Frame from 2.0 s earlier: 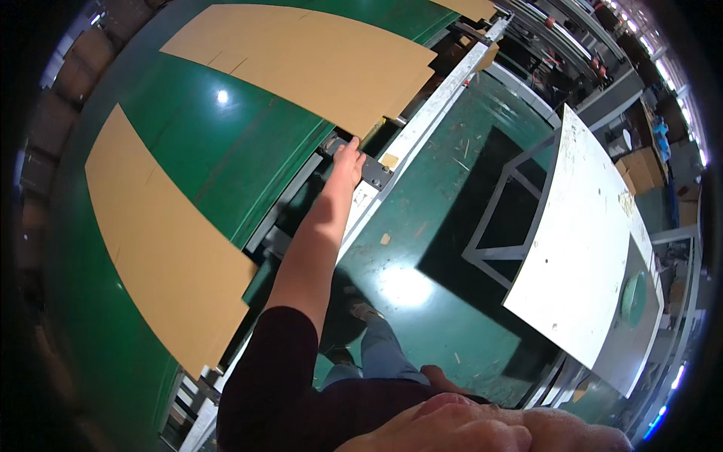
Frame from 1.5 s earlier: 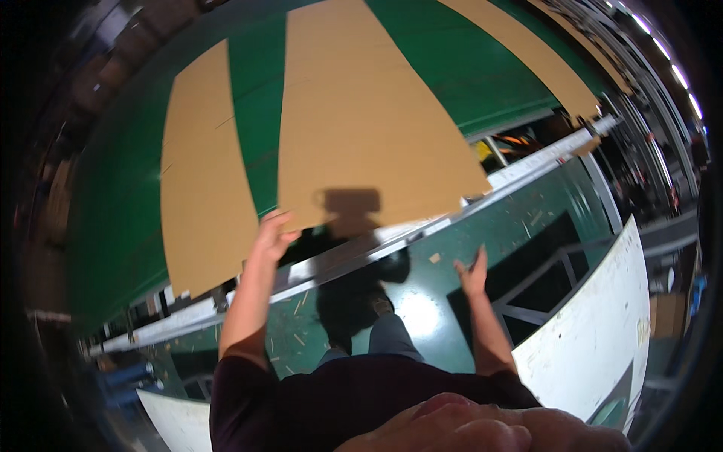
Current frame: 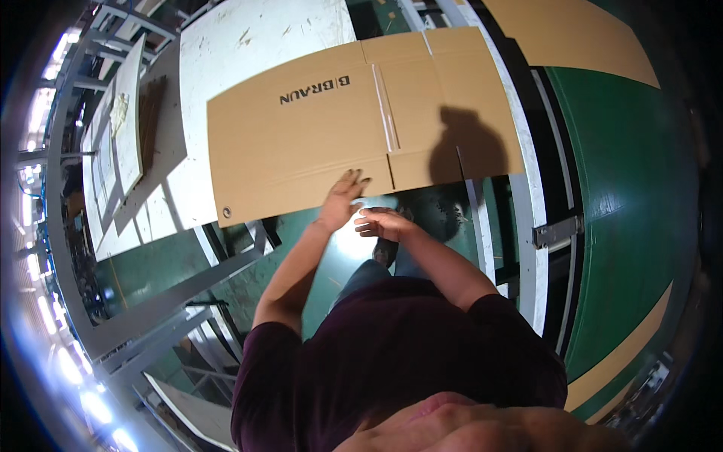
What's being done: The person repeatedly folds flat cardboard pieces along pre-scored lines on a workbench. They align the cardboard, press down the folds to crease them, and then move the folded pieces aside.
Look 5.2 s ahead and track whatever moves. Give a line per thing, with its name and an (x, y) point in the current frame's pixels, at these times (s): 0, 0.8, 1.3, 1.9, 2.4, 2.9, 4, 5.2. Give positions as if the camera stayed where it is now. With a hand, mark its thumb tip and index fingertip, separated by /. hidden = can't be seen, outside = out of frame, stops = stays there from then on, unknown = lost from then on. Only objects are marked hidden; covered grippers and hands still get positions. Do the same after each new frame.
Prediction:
brown B|BRAUN cardboard blank: (356, 119) (318, 117) (308, 118) (312, 118) (338, 96) (350, 98) (319, 104) hidden
brown B|BRAUN cardboard blank: (621, 356) (621, 356) (621, 356) (621, 356) (621, 356) (625, 94) outside (335, 114)
left hand: (363, 204)/(364, 182) (369, 191)/(367, 169) (372, 186)/(371, 161) (378, 185)/(376, 163) (361, 187)/(360, 165) (348, 174)/(351, 161) (357, 175)/(360, 162) (377, 200)/(379, 183)
right hand: (365, 211)/(360, 212) (450, 98)/(452, 92) (362, 128)/(368, 124) (412, 64)/(419, 80) (482, 119)/(490, 111) (574, 154)/(579, 139) (475, 66)/(476, 67) (441, 119)/(452, 109)

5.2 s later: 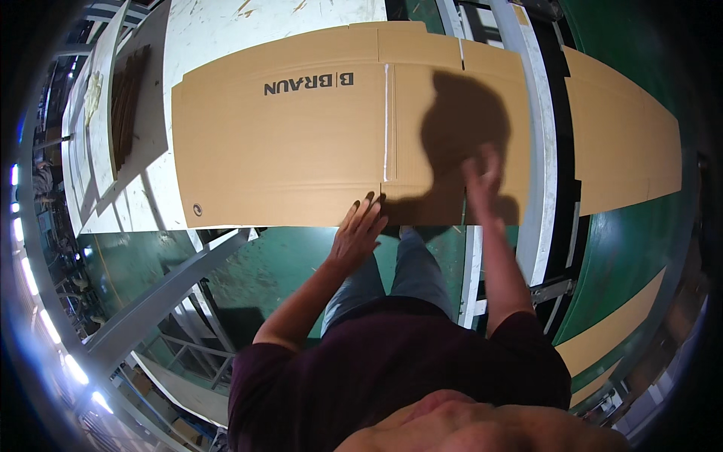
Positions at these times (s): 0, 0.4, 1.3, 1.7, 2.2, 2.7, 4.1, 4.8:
brown B|BRAUN cardboard blank: (345, 130) (341, 127) (316, 135) (322, 139) (314, 117) (317, 123) (328, 113) (200, 141)
brown B|BRAUN cardboard blank: (613, 324) (613, 324) (613, 324) (613, 324) (613, 324) (613, 324) (585, 88) (443, 83)
left hand: (378, 236)/(384, 220) (378, 216)/(380, 207) (170, 136)/(181, 136) (170, 140)/(174, 156) (240, 138)/(227, 130) (386, 221)/(387, 196) (376, 210)/(379, 188) (391, 215)/(388, 195)
right hand: (469, 159)/(483, 147) (510, 136)/(511, 127) (447, 103)/(454, 98) (436, 94)/(452, 97) (431, 95)/(450, 101) (426, 91)/(454, 92) (634, 159)/(638, 175) (452, 178)/(445, 161)

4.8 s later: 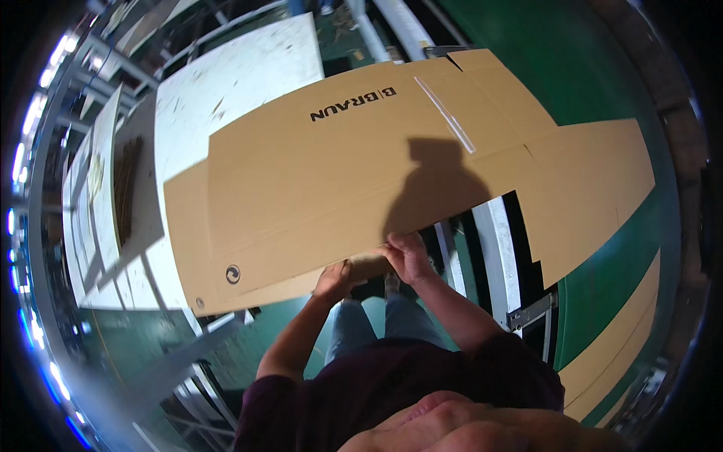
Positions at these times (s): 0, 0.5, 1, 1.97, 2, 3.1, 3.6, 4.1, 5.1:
brown B|BRAUN cardboard blank: (367, 158) (335, 174) (305, 216) (288, 217) (288, 218) (297, 226) (298, 229) (284, 211) (281, 219)
left hand: (358, 279)/(352, 263) (359, 275)/(361, 262) (324, 329)/(326, 324) (356, 287)/(348, 261) (356, 287)/(348, 262) (159, 235)/(166, 247) (158, 238)/(162, 256) (235, 242)/(226, 232) (354, 288)/(352, 270)
right hand: (387, 235)/(381, 223) (346, 246)/(349, 238) (311, 298)/(305, 310) (343, 226)/(352, 222) (344, 224)/(352, 219) (369, 165)/(387, 156) (365, 167)/(387, 151) (364, 167)/(390, 147) (346, 244)/(344, 218)

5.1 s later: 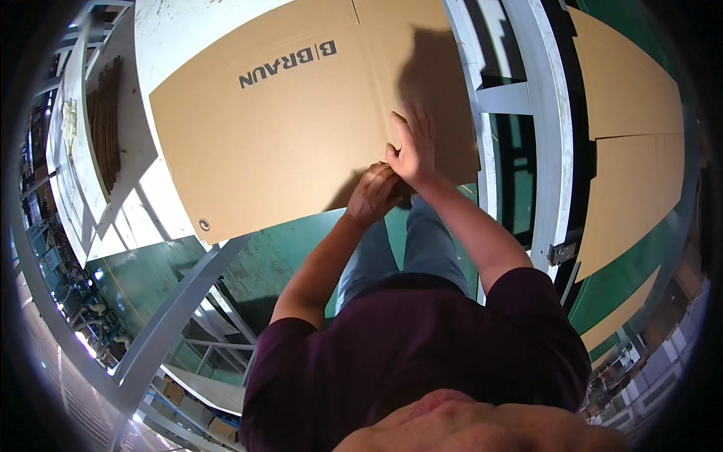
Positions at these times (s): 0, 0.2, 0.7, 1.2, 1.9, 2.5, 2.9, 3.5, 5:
brown B|BRAUN cardboard blank: (311, 113) (312, 119) (328, 103) (324, 104) (344, 93) (309, 103) (181, 165) hidden hidden
brown B|BRAUN cardboard blank: (633, 194) (633, 194) (633, 194) (611, 174) (616, 205) (553, 80) (428, 75) (342, 103) (309, 119)
left hand: (398, 197)/(399, 176) (401, 194)/(392, 176) (392, 193)/(392, 171) (369, 173)/(372, 161) (378, 171)/(382, 158) (382, 172)/(382, 164) (388, 188)/(386, 176) (355, 254)/(354, 250) (182, 157)/(174, 167)
right hand: (393, 143)/(394, 111) (395, 154)/(405, 120) (443, 165)/(453, 143) (571, 267)/(584, 262) (657, 303)/(656, 310) (582, 161)/(582, 155) (419, 175)/(416, 160) (329, 221)/(331, 231) (456, 46)/(464, 38)

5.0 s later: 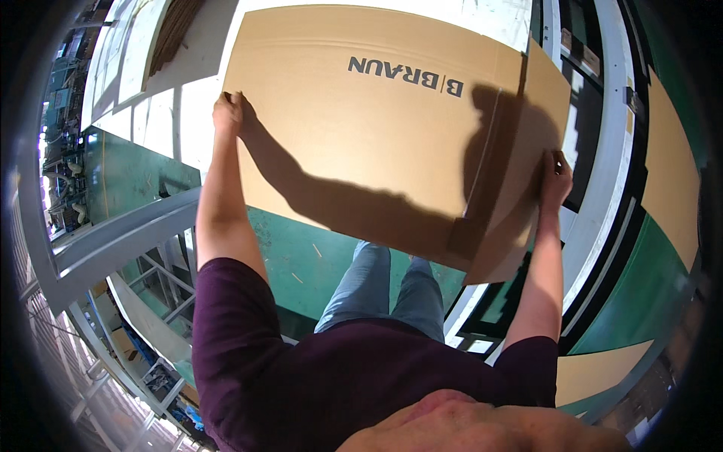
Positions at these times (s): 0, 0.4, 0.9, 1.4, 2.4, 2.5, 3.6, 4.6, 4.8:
brown B|BRAUN cardboard blank: (384, 136) (383, 136) (388, 140) (401, 140) (418, 126) (416, 125) (409, 115) (232, 159) hidden
brown B|BRAUN cardboard blank: (672, 175) (672, 175) (672, 175) (672, 175) (672, 175) (672, 175) (701, 200) (465, 153) (432, 141)
left hand: (240, 94)/(226, 97) (199, 78)/(207, 87) (204, 81)/(205, 102) (291, 138)/(280, 118) (432, 246)/(443, 230) (430, 246)/(442, 230) (413, 239)/(423, 227) (439, 244)/(445, 232) (416, 262)/(423, 251)
right hand: (546, 153)/(555, 149) (535, 162)/(538, 155) (523, 145)/(537, 151) (523, 140)/(543, 150) (598, 177)/(610, 179) (620, 174)/(635, 176) unknown

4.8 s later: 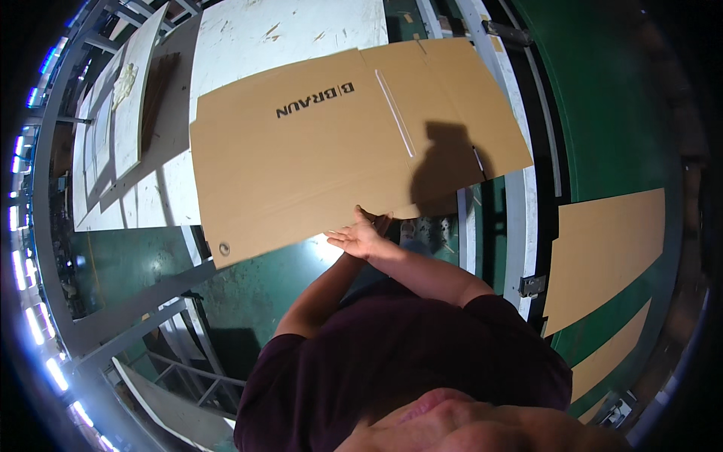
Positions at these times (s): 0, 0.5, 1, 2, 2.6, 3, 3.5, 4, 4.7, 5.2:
brown B|BRAUN cardboard blank: (356, 141) (351, 142) (332, 131) (330, 127) (335, 145) (334, 150) (333, 147) (332, 138) stops
left hand: (383, 236)/(384, 224) (400, 210)/(405, 193) (389, 208)/(395, 196) (340, 63)/(332, 56) (392, 201)/(396, 184) (394, 216)/(395, 209) (397, 206)/(397, 192) stops
right hand: (355, 206)/(337, 217) (487, 136)/(500, 125) (408, 155)/(412, 139) (396, 166)/(404, 140) (411, 196)/(409, 157) (422, 191)/(403, 176) (416, 191)/(401, 176) (406, 197)/(399, 183) (407, 200)/(394, 184) (451, 176)/(451, 150)

